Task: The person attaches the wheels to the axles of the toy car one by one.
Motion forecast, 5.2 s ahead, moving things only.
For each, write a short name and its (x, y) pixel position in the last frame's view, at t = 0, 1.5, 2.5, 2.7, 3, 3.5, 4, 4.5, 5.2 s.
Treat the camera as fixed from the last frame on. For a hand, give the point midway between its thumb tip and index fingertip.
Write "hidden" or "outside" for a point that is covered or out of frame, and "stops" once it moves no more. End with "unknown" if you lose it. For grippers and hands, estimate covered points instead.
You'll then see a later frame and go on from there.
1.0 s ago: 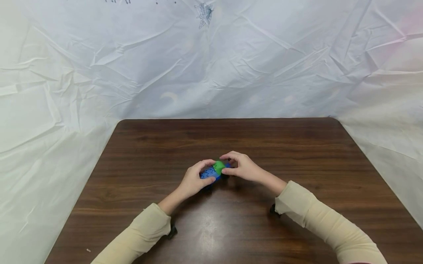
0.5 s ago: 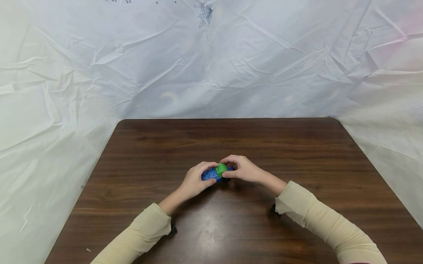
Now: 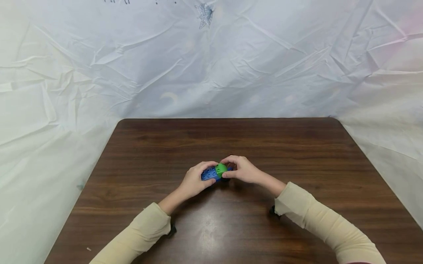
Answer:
blue and green toy block car: (215, 173) (215, 161) (211, 163) (210, 164) (209, 163) (209, 162) (210, 163) (209, 164) (206, 165)
left hand: (218, 174) (204, 160) (202, 158) (201, 157) (201, 157) (202, 156) (206, 155) (206, 156) (203, 158)

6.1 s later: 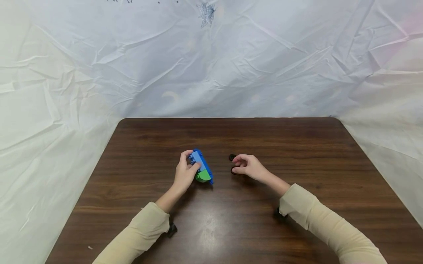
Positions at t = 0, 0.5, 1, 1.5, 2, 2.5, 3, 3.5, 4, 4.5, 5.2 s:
black toy wheel: (235, 170) (235, 170) (236, 170) (236, 171) (236, 170) (237, 165) (231, 167) (223, 172) (219, 173) (217, 174) (216, 174)
right hand: (234, 167) (236, 171) (235, 172) (235, 172) (236, 171) (237, 165) (232, 168) (223, 174) (218, 175) stops

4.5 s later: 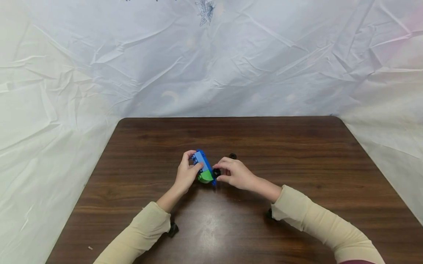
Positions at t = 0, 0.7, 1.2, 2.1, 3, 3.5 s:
black toy wheel: (216, 173) (215, 173) (214, 175) (212, 179) stops
right hand: (215, 175) (214, 175) (214, 177) (212, 181) stops

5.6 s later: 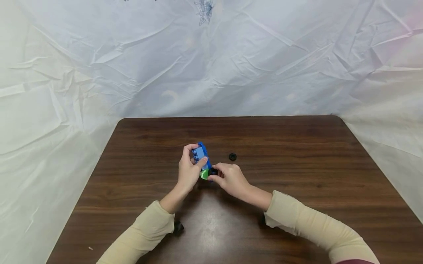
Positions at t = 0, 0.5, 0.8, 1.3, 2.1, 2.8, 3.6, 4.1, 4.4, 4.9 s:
right hand: (210, 175) (209, 175) (208, 175) (209, 178) (215, 182) (211, 178) (224, 177) (216, 179) stops

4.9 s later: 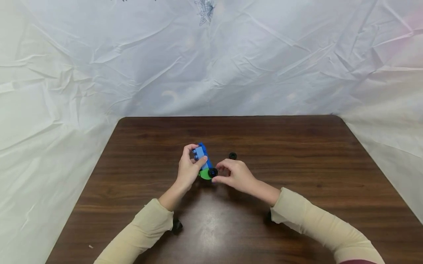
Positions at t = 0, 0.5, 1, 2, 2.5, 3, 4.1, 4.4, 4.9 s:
blue and green toy block car: (204, 162) (200, 164) (201, 164) (209, 169) (211, 171) (211, 173) stops
black toy wheel: (213, 172) (210, 174) (211, 174) (216, 179) (217, 182) (218, 184) (220, 187) (219, 187) (216, 186)
black toy wheel: (233, 156) (233, 156) (234, 157) (226, 150) (218, 158) (217, 160) (220, 164) (219, 164) (217, 163)
left hand: (203, 152) (200, 154) (201, 155) (209, 157) (212, 160) (214, 161) (216, 165) stops
right hand: (216, 175) (232, 157) (233, 159) (225, 151) (217, 159) (216, 162) stops

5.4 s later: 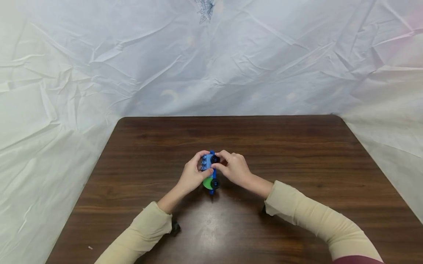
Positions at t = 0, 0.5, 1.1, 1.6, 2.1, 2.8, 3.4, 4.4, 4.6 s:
black toy wheel: (215, 183) (214, 184) (214, 185) (209, 183) (205, 184) hidden hidden hidden hidden
left hand: (213, 162) (213, 163) (213, 162) (209, 161) (210, 164) (215, 171) (216, 172) (217, 173) (214, 170)
right hand: (215, 162) (215, 163) (216, 163) (218, 165) (220, 165) (219, 167) (220, 169) (223, 172) (226, 170)

